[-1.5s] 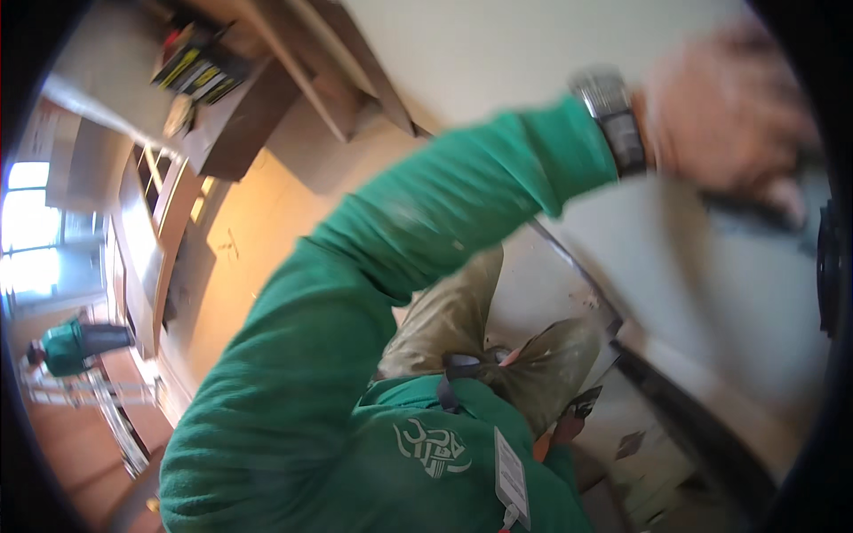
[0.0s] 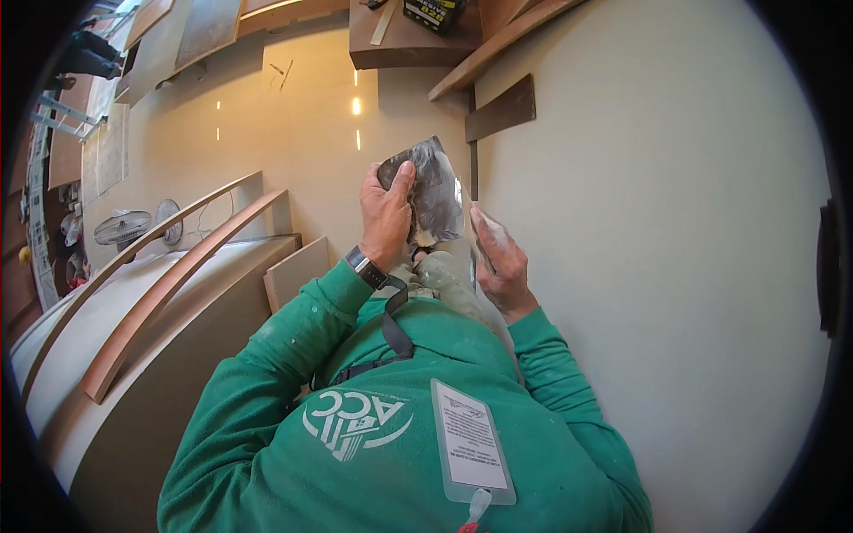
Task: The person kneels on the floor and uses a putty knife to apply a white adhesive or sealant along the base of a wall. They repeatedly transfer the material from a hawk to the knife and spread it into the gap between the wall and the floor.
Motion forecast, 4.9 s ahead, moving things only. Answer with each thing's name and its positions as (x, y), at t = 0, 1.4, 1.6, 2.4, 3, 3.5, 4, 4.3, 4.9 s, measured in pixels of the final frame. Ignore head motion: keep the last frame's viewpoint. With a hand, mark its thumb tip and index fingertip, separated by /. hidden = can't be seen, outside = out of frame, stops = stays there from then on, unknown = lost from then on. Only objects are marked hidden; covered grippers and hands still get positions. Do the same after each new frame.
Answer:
wide metal putty scraper: (426, 191) (232, 255) (223, 256) (253, 230) (241, 245) (227, 239) (232, 234) (231, 240) (269, 280)
wide metal putty scraper: (473, 240) (516, 148) (505, 139) outside hidden outside outside outside (476, 84)
dark brown thin panel: (501, 109) (503, 113) (495, 114) (416, 0) outside outside outside outside outside
left hand: (409, 161)/(410, 158) (224, 243)/(241, 239) (217, 244)/(233, 240) (237, 227)/(254, 226) (230, 247)/(242, 240) (212, 237)/(227, 228) (217, 235)/(232, 225) (220, 241)/(234, 230) (266, 275)/(274, 263)
right hand: (470, 252)/(473, 211) (534, 122)/(545, 122) (525, 114)/(533, 116) outside unknown

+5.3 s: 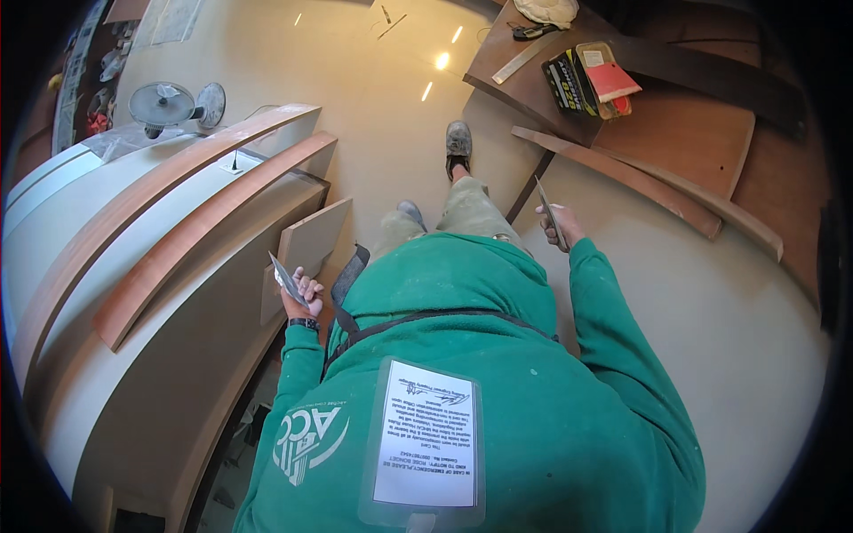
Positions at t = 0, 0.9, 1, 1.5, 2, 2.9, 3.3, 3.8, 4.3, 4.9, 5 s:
wide metal putty scraper: (287, 281) (302, 338) (297, 332) (298, 309) (349, 334) (407, 339) (467, 307) (443, 364) (518, 246) (500, 213) (498, 208)
wide metal putty scraper: (550, 213) (661, 193) (662, 185) (592, 209) (439, 176) (250, 247) (255, 310) (245, 337) (241, 338) (249, 342) (251, 346)
long plywood strip: (693, 193) (693, 193) (693, 193) (693, 193) (370, 155) (212, 307) (232, 379) (236, 419) (246, 411) stops
left hand: (289, 272)/(299, 268) (297, 336)/(310, 331) (295, 329)/(307, 322) (294, 306)/(306, 299) (343, 332)/(354, 326) (406, 337)/(403, 328) (463, 316)/(459, 299) (442, 366)/(429, 352) (522, 263)/(504, 244) (502, 225)/(481, 219) (501, 218)/(480, 212)
right hand: (542, 208)/(542, 212) (669, 184)/(655, 187) (670, 182)/(658, 186) (606, 177)/(611, 170) (404, 138)/(389, 132) (228, 254)/(225, 253) (233, 323)/(226, 321) (228, 363)/(222, 363) (235, 369)/(233, 370) (249, 375)/(248, 380) (251, 379)/(252, 385)

